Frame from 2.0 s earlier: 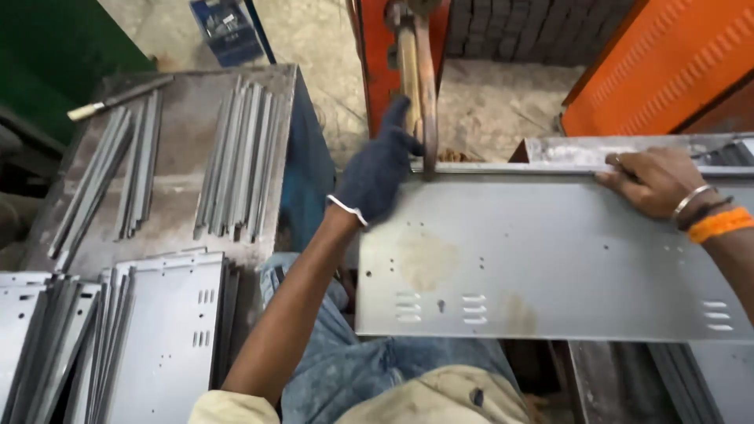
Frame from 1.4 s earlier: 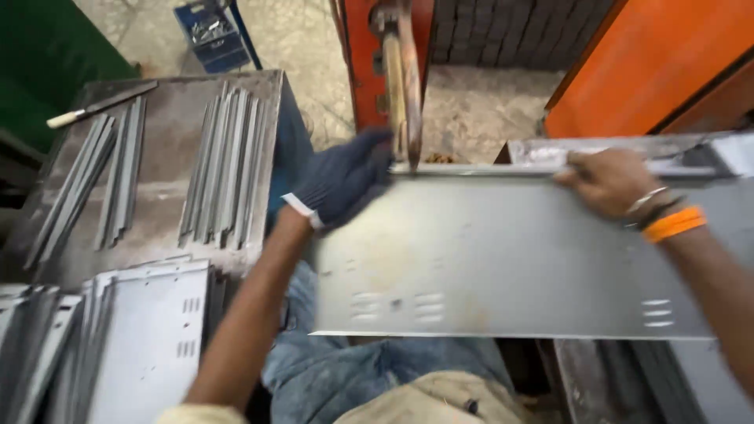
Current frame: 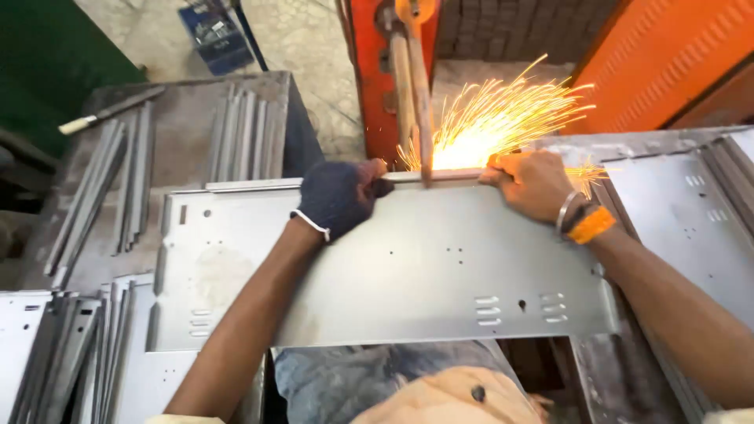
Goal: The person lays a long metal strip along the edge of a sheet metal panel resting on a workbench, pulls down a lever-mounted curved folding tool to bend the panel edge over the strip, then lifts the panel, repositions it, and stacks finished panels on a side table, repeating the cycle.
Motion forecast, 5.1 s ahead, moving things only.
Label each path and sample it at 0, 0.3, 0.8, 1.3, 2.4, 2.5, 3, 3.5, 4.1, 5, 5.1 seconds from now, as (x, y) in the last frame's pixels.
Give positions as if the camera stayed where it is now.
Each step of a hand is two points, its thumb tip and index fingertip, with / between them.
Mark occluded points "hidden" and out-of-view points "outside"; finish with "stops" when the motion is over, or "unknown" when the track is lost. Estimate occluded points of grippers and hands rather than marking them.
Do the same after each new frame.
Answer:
grey louvered sheet metal panel: (383, 265) (335, 271) (281, 286) (285, 289) (366, 343) (367, 341) (350, 349) outside (162, 373) stops
grey louvered sheet metal panel: (695, 236) (695, 236) (695, 236) (695, 236) (695, 236) (695, 236) (695, 236) (695, 236) (695, 236) (695, 236) outside
long flat metal bar: (454, 180) (389, 188) (339, 196) (338, 198) (401, 273) (408, 274) (578, 282) (358, 281) (374, 293) (664, 323) (660, 314)
left hand: (388, 186)/(377, 183) (348, 191)/(340, 184) (289, 208)/(280, 198) (285, 213)/(276, 203) (376, 286)/(366, 274) (378, 286)/(367, 275) (344, 285)/(339, 280) (142, 362)/(140, 363) (313, 291)/(322, 283) (547, 296)/(549, 298) (551, 302)/(553, 303)
right hand: (483, 180)/(487, 172) (459, 176)/(462, 166) (459, 178)/(448, 168) (464, 171)/(450, 158) (468, 277)/(480, 253) (436, 290)/(453, 263) (634, 299)/(651, 299) (445, 312)/(452, 307) (455, 323)/(459, 321) (634, 307)/(651, 300) (636, 302)/(645, 296)

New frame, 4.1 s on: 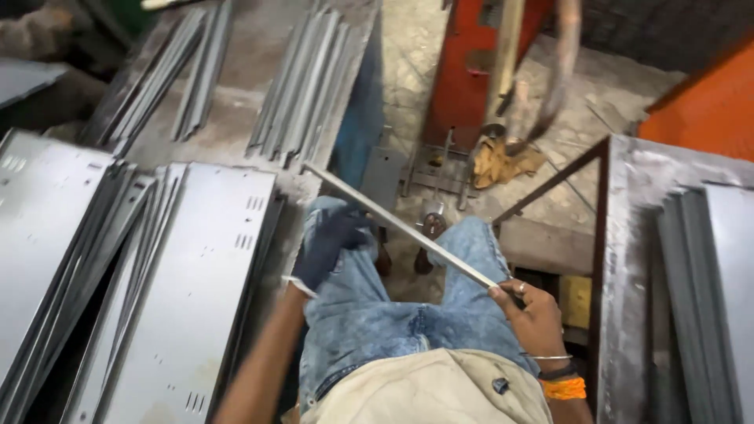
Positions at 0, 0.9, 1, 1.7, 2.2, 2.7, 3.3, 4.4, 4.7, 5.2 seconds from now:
grey louvered sheet metal panel: (733, 294) (733, 294) outside outside (578, 200) (494, 158) (521, 160) (468, 120) (446, 80) (448, 89)
long flat metal bar: (418, 239) (709, 358) (710, 349) outside (659, 212) (744, 223) (554, 100) (564, 100) (557, 99) (554, 100)
left hand: (358, 220)/(368, 215) (604, 294)/(602, 298) (606, 301)/(604, 303) (627, 274)/(635, 251) (491, 201)/(495, 175) (407, 135)/(389, 75) (392, 109)/(394, 50) (305, 133)/(303, 133) (296, 146)/(294, 146) (298, 155)/(299, 157)
right hand: (494, 291)/(497, 291) (682, 333)/(703, 332) (688, 329)/(700, 326) outside (624, 241)/(620, 225) (746, 233)/outside (540, 101)/(571, 92) (561, 106)/(573, 107) stops

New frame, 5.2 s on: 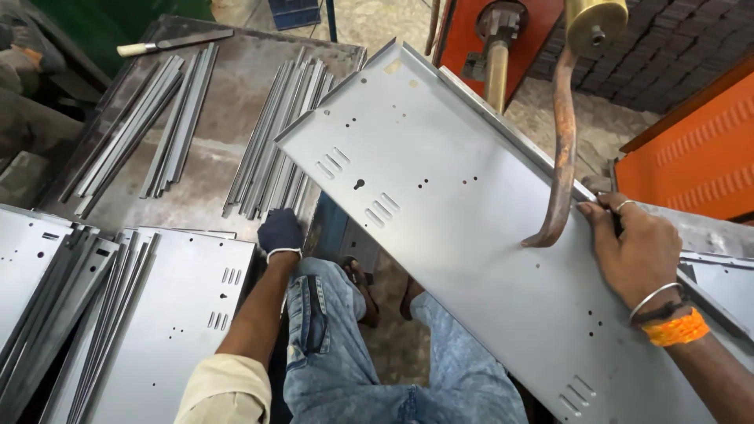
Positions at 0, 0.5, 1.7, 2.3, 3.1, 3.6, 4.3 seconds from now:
grey louvered sheet metal panel: (507, 253) (509, 252) (536, 264) (538, 280) (545, 276) (537, 272) (532, 268)
long flat metal bar: (580, 194) (585, 192) (568, 172) (578, 178) (589, 182) (581, 177) (581, 178)
thin metal channel strip: hidden (298, 155) (327, 194) (535, 184) (563, 176) (551, 172) (552, 172)
left hand: (289, 220)/(290, 221) (305, 224)/(295, 225) (128, 201)/(141, 181) (419, 189)/(413, 161) (357, 152)/(351, 121) (350, 152)/(348, 141) (370, 154)/(373, 129)
right hand: (589, 206)/(599, 202) (594, 208)/(603, 200) (576, 177)/(578, 162) (578, 181)/(568, 172) (587, 186)/(582, 174) (573, 178)/(586, 181) (570, 183)/(580, 181)

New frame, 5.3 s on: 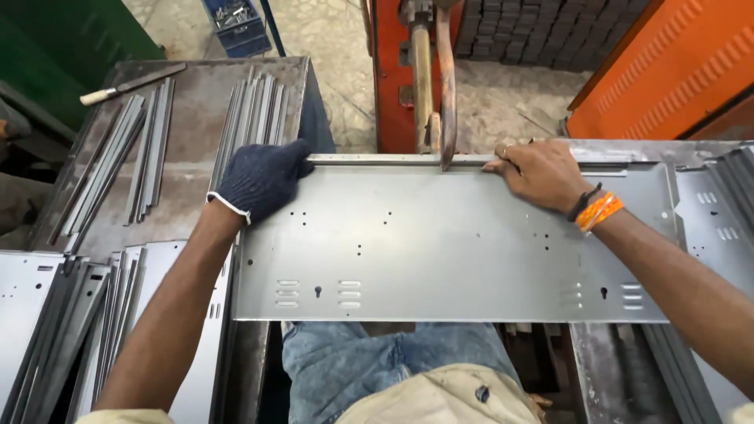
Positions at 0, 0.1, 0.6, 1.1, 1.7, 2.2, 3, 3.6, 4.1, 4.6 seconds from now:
grey louvered sheet metal panel: (459, 241) (461, 240) (519, 235) (543, 244) (593, 246) (553, 230) (392, 217) (365, 231) (319, 234) (370, 262)
long flat metal bar: (483, 166) (483, 168) (525, 162) (552, 170) (603, 169) (558, 157) (437, 155) (423, 162) (374, 165) (415, 196)
thin metal channel strip: (465, 159) (466, 160) (509, 154) (537, 162) (585, 163) (542, 150) (345, 147) (326, 155) (296, 164) (337, 196)
left hand: (303, 169)/(302, 158) (302, 172)/(303, 160) (355, 158)/(348, 155) (381, 155)/(374, 152) (413, 120)/(420, 94) (391, 157)/(379, 154) (417, 160)/(402, 153) (399, 163)/(377, 165) (336, 168)/(319, 168) (374, 203)/(360, 200)
right hand: (492, 165)/(509, 168) (491, 166)/(506, 167) (539, 154)/(563, 159) (566, 168)/(573, 160) (616, 170)/(657, 175) (553, 162)/(580, 157) (486, 155)/(500, 158) (476, 161)/(481, 153) (494, 163)/(481, 155) (504, 190)/(504, 181)

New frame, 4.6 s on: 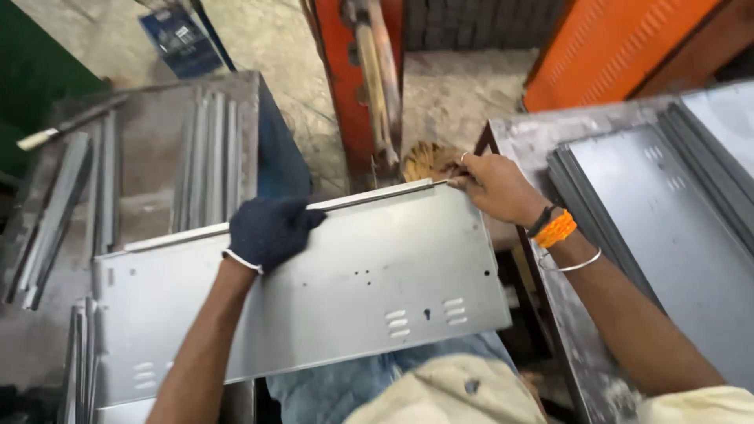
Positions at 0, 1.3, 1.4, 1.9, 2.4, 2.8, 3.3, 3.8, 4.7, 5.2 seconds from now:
grey louvered sheet metal panel: (300, 289) (259, 358) (227, 360) (150, 393) (152, 352) stops
grey louvered sheet metal panel: (666, 241) (666, 241) (666, 241) (666, 241) (666, 241) (666, 241) (628, 287) (562, 234) (397, 174) (395, 188)
long flat metal bar: (365, 198) (453, 248) (414, 257) (386, 264) (607, 282) (645, 276) (596, 246) (621, 195) (559, 149) (410, 102)
left hand: (322, 213)/(309, 212) (199, 297)/(203, 301) (152, 321)/(153, 321) (207, 298)/(213, 299) (536, 278)/(538, 270) (536, 283)/(535, 282) (611, 301)/(608, 300) (501, 239)/(501, 213) (288, 186)/(262, 143) (260, 155)/(252, 127)
right hand: (453, 177)/(452, 168) (522, 290)/(522, 289) (488, 300)/(488, 301) (460, 310)/(462, 312) (595, 280)/(604, 266) (616, 258)/(628, 257) (578, 249)/(595, 258) (619, 218)/(603, 198) (535, 155)/(522, 135) (402, 112)/(410, 80)

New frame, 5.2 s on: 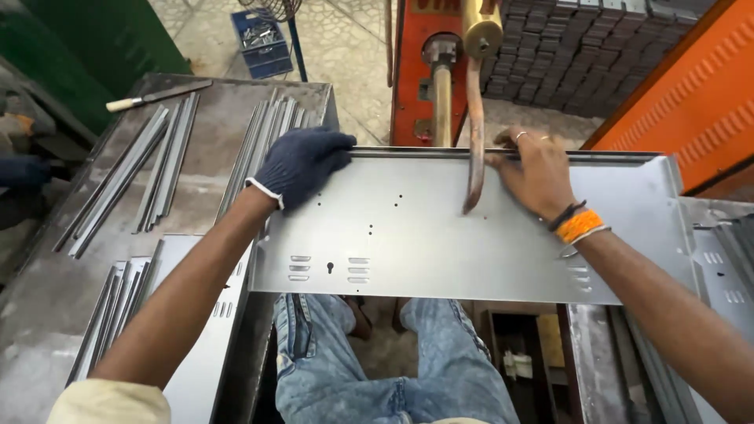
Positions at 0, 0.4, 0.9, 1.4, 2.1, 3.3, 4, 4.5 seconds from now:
grey louvered sheet metal panel: (471, 226) (463, 227) (447, 213) (446, 216) (453, 223) (453, 224) (458, 224) (462, 225)
long flat metal bar: (501, 153) (496, 158) (490, 155) (492, 158) (480, 150) (480, 151) (480, 150) (476, 155)
thin metal channel strip: hidden hidden hidden (275, 202) (227, 150) (452, 148) stops
left hand: (352, 167)/(350, 142) (275, 102)/(273, 92) (293, 216)/(271, 206) (286, 233)/(287, 237) (158, 235)/(165, 230) (317, 126)/(320, 128) (297, 139)/(300, 127) (319, 146)/(319, 138)
right hand: (489, 160)/(504, 135) (496, 163)/(496, 158) (496, 164)/(509, 164) (496, 165)/(504, 164) (492, 150)/(493, 148) (477, 156)/(475, 150) stops

